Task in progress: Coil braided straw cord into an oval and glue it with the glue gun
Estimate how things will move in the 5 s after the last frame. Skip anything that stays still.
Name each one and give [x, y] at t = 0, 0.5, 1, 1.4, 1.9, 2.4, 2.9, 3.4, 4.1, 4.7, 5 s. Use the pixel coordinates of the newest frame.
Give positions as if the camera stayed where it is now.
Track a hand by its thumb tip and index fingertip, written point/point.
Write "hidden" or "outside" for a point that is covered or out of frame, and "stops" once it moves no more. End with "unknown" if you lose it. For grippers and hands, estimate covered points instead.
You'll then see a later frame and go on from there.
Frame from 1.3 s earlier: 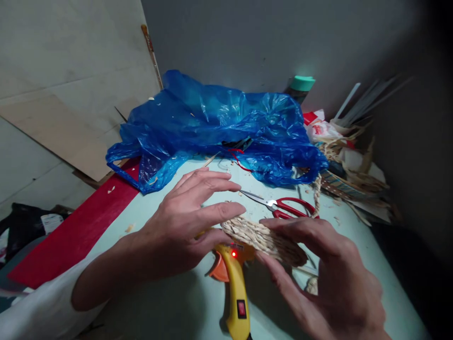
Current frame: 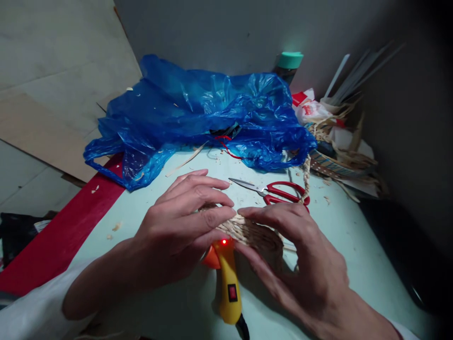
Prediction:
braided straw cord with oval coil: [248, 231] [239, 228] [244, 237] [242, 237] [245, 239] [244, 237] [245, 227] [256, 210] [251, 225] [250, 225] [253, 220]
left hand: [226, 226]/[238, 222] [221, 215]/[231, 215] [222, 227]/[235, 223] [222, 226]/[240, 213] [222, 231]/[243, 214] [217, 223]/[238, 216] [228, 226]/[243, 208] [186, 170]/[185, 176] [220, 174]/[228, 187] [196, 106]/[154, 181] unknown
right hand: [244, 243]/[255, 216] [272, 225]/[260, 218] [269, 226]/[264, 227] [270, 230]/[260, 229] [267, 230]/[258, 233] [240, 243]/[244, 223] [247, 241]/[256, 224] [265, 218]/[285, 195] [261, 234]/[273, 205] [264, 241]/[278, 201] [268, 239]/[276, 202]

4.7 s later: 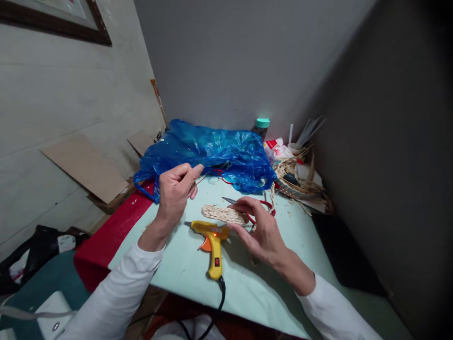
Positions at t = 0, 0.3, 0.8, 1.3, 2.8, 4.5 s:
braided straw cord with oval coil: [224, 214] [226, 212] [226, 185] [222, 162] [173, 150] [217, 161]
left hand: [201, 167]/[186, 189] [211, 153]/[212, 164] [199, 147]/[191, 170] [195, 139]/[212, 136] [160, 142]/[171, 136] [212, 165]/[225, 103]
right hand: [230, 222]/[238, 203] [232, 221]/[237, 204] [232, 195]/[245, 176] [228, 172]/[236, 151] [327, 111]/[335, 121] unknown

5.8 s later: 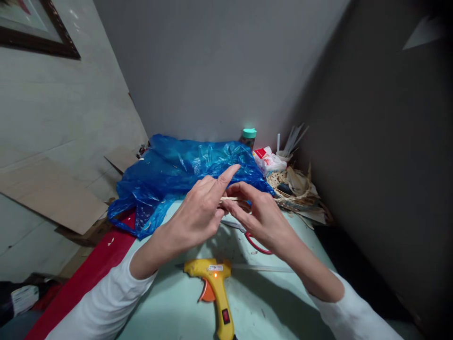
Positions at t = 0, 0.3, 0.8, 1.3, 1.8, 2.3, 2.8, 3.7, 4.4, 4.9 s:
braided straw cord with oval coil: [230, 202] [227, 199] [222, 185] [227, 197] [231, 204] [300, 181] [254, 182] [248, 181] [254, 174] [242, 183]
left hand: [219, 207]/[239, 168] [220, 205]/[232, 161] [226, 188]/[223, 161] [218, 182]/[214, 167] [198, 170]/[198, 183] [209, 179]/[207, 188] [203, 171]/[208, 169] [230, 202]/[226, 210] [182, 164]/[178, 175] [157, 139]/[155, 163]
right hand: [224, 203]/[224, 197] [256, 187]/[244, 166] [250, 174]/[258, 196] [237, 188]/[238, 188] [243, 188]/[242, 185] [313, 182]/[325, 168] [269, 174]/[267, 174] [260, 175]/[259, 173] [264, 173]/[269, 179] [255, 177]/[260, 183]

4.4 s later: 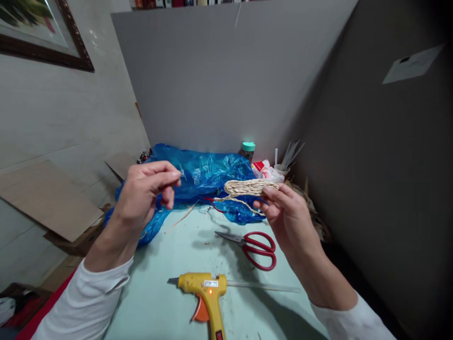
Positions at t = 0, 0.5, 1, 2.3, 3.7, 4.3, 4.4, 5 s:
braided straw cord with oval coil: [251, 188] [240, 196] [235, 201] [230, 236] [219, 234] [217, 180] [219, 186] [231, 216]
left hand: [183, 176]/[179, 185] [163, 152]/[158, 174] [166, 173]/[165, 180] [180, 212]/[183, 217] [205, 238]/[213, 227] [212, 188]/[217, 179] [212, 192]/[219, 183] [215, 212]/[227, 200]
right hand: [261, 187]/[266, 193] [253, 192]/[257, 197] [247, 195]/[251, 199] [243, 229]/[241, 228] [238, 226]/[236, 222] [255, 197]/[252, 198] [252, 196]/[248, 193] [279, 195]/[279, 189]

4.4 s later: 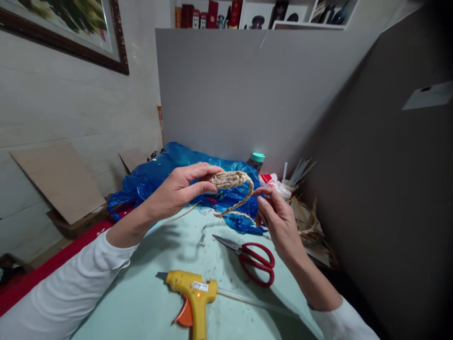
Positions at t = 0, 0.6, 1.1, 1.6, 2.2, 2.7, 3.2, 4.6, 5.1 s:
braided straw cord with oval coil: [226, 179] [235, 207] [249, 235] [252, 237] [251, 229] [249, 244] [249, 250] [245, 247] [243, 251]
left hand: [218, 184]/[226, 177] [219, 201]/[233, 191] [231, 229]/[246, 216] [239, 231]/[249, 223] [244, 231]/[252, 221] [252, 242]/[260, 244] [246, 246]/[255, 252] [234, 221]/[250, 223] [251, 271]/[252, 239]
right hand: [257, 198]/[253, 196] [287, 193]/[287, 188] [272, 176]/[266, 175] [250, 185]/[241, 186] [272, 228]/[250, 220] [266, 241]/[251, 228] [265, 251]/[251, 229] [265, 241]/[249, 231] [259, 247]/[244, 246]

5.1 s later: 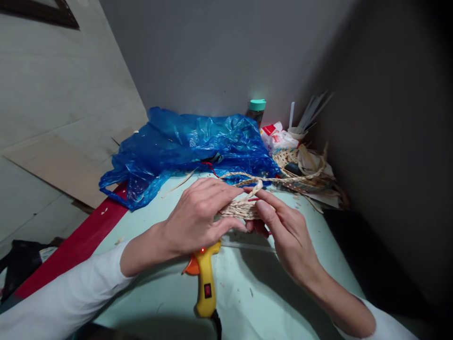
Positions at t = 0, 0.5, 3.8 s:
braided straw cord with oval coil: [239, 208] [236, 215] [212, 205]
left hand: [249, 225]/[249, 195] [229, 222]/[236, 208] [203, 204]/[208, 195]
right hand: [256, 201]/[241, 203] [246, 211]/[230, 202] unknown

